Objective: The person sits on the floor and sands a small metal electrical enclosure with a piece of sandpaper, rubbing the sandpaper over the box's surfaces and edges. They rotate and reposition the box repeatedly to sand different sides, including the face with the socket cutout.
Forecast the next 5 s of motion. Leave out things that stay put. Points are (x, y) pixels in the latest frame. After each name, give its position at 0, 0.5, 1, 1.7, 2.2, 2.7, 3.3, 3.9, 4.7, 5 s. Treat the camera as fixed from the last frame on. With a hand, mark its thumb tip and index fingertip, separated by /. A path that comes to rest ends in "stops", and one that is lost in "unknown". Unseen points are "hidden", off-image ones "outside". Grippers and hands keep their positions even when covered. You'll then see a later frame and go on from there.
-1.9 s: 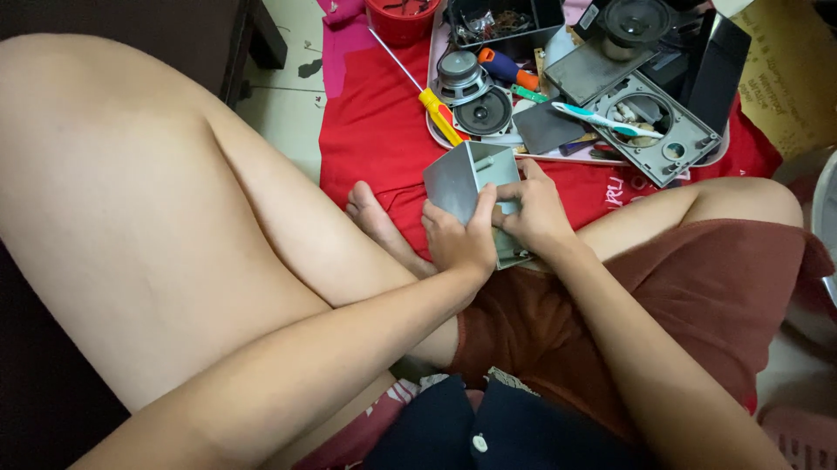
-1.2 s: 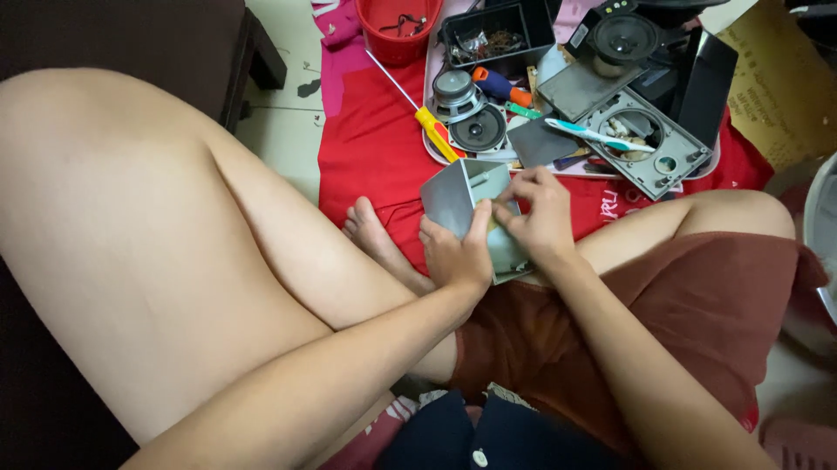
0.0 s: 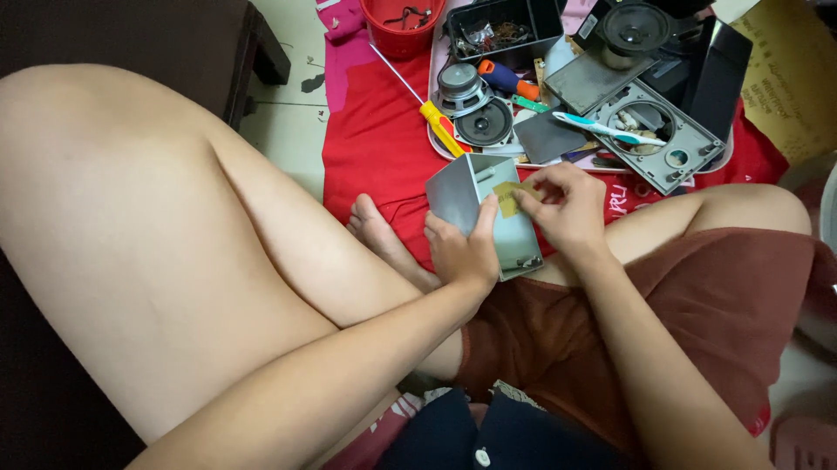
small yellow-backed sandpaper piece: (510, 198) (505, 231) (505, 221) (504, 226) (506, 219) (502, 226) (501, 229) (509, 197) (502, 222) (502, 229)
right hand: (518, 197)/(528, 187) (495, 241)/(510, 213) (504, 227)/(517, 202) (496, 230)/(511, 185) (497, 223)/(518, 181) (491, 234)/(510, 194) (489, 239)/(510, 205) (505, 202)/(518, 185) (489, 232)/(505, 206) (486, 243)/(502, 210)

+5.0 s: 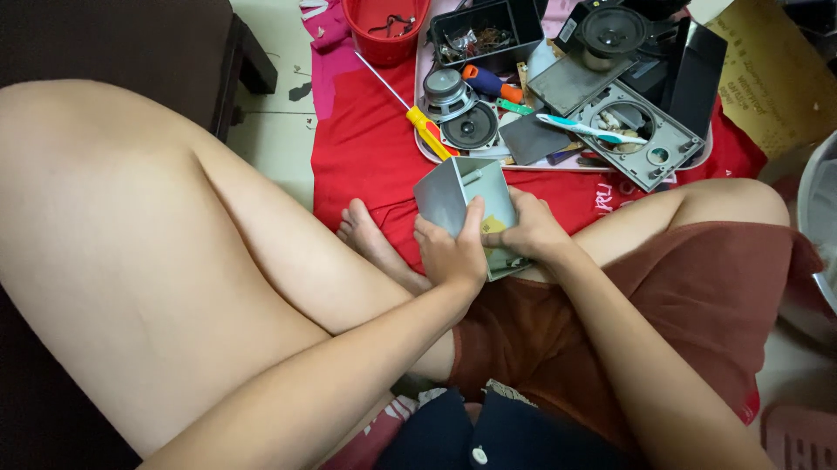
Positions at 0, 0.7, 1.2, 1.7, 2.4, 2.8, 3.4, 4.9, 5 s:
small yellow-backed sandpaper piece: (492, 227) (505, 191) (508, 179) hidden hidden (488, 198) hidden hidden (486, 198)
right hand: (477, 242)/(492, 208) (499, 193)/(508, 187) (519, 187)/(525, 175) (490, 215)/(476, 202) (477, 231)/(465, 212) (494, 208)/(483, 195) (475, 227)/(465, 213) (483, 217)/(481, 223) (485, 207)/(482, 213)

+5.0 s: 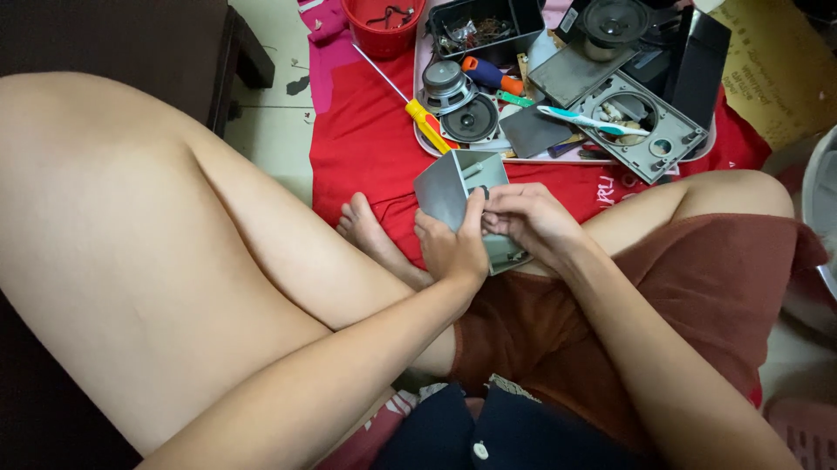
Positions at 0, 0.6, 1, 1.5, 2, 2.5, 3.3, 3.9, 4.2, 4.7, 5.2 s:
right hand: (484, 203)/(481, 209) (482, 204)/(475, 209) (482, 201)/(473, 205) (478, 206)/(465, 204) (483, 222)/(472, 221) (478, 204)/(469, 201) (473, 219)/(465, 211) (473, 225)/(467, 224) (470, 228)/(468, 228) (475, 208)/(467, 200) (471, 222)/(464, 216)

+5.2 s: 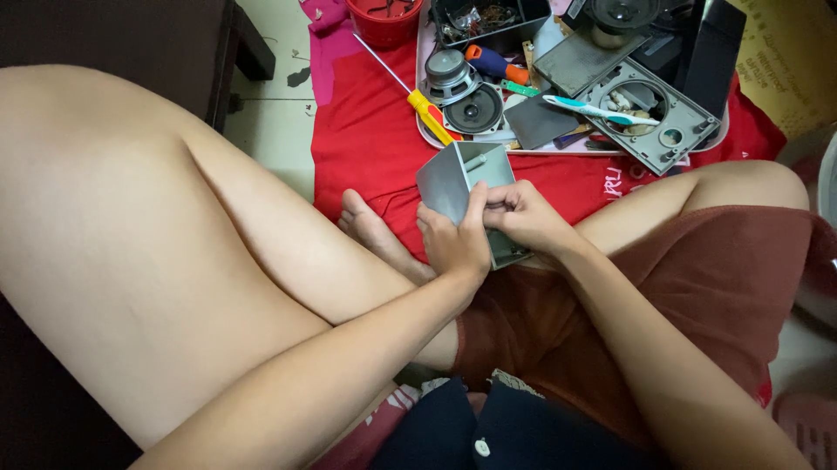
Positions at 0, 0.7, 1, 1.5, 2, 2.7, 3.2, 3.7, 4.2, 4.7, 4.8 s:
small yellow-backed sandpaper piece: hidden hidden hidden hidden hidden hidden (501, 219) (501, 255) stops
right hand: (475, 216)/(467, 210) (473, 219)/(472, 224) (472, 220)/(479, 228) (483, 213)/(478, 220) (484, 215)/(487, 222) (475, 222)/(478, 226) (522, 217)/(513, 212) (520, 262)/(500, 262) (515, 254)/(496, 257) stops

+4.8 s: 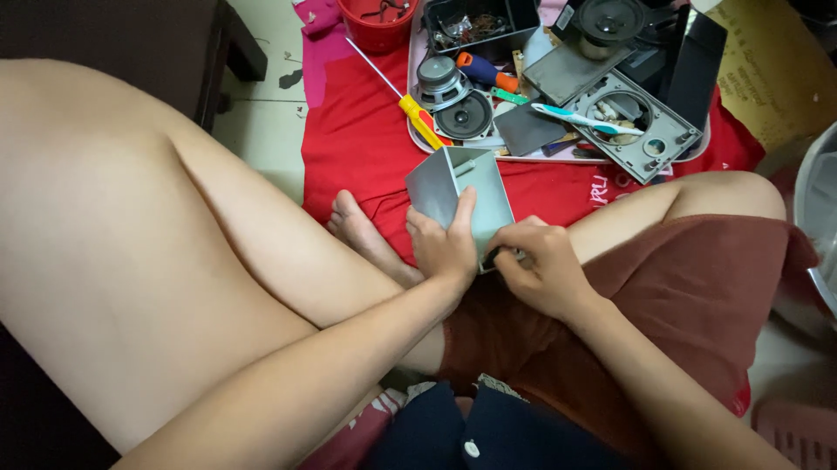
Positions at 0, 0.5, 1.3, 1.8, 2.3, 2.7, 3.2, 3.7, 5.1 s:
small yellow-backed sandpaper piece: (493, 257) (489, 260) (494, 253) (496, 257) (512, 218) (507, 234) (495, 231) (486, 243) (485, 245)
right hand: (504, 254)/(488, 256) (495, 254)/(486, 262) (499, 250)/(490, 261) (504, 263)/(488, 264) (535, 208)/(517, 204) (516, 220)/(500, 216) (507, 226)/(490, 220) (501, 234)/(487, 232) (493, 243)/(488, 242)

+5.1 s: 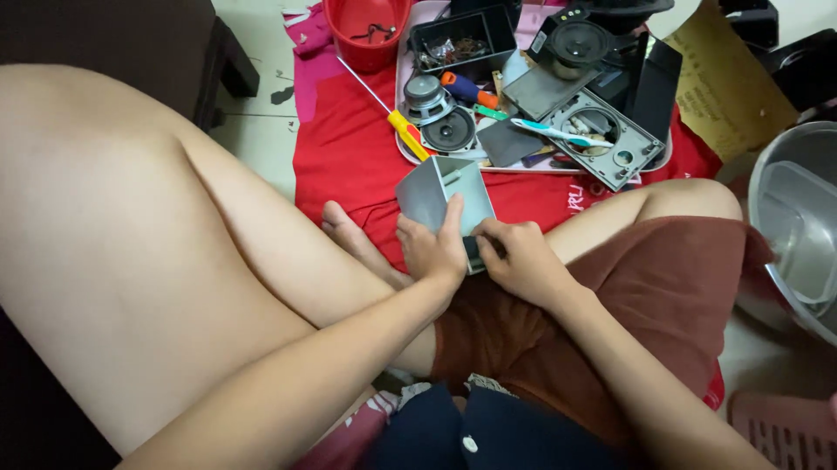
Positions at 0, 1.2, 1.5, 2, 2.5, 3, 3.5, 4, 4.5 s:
grey box enclosure: (450, 213) (460, 206) (472, 218) (494, 217) (494, 216) (453, 202) (428, 222) (410, 215) (404, 215)
small yellow-backed sandpaper piece: (475, 247) (497, 197) (489, 222) (509, 199) (508, 193) (447, 171) (418, 202) (449, 206) (424, 225)
left hand: (462, 196)/(408, 216) (437, 208)/(420, 200) (408, 236)/(380, 230) (304, 194)/(311, 173) (318, 73)/(313, 17) (381, 177)/(399, 93) (368, 240)/(336, 199) (357, 222)/(338, 199) (361, 230)/(348, 205)
right hand: (483, 244)/(478, 244) (490, 172)/(499, 160) (482, 205)/(510, 153) (512, 179)/(516, 186) (516, 177)/(515, 187) (429, 163)/(448, 170) (405, 204)/(429, 203) (435, 211)/(445, 199) (411, 231)/(427, 204)

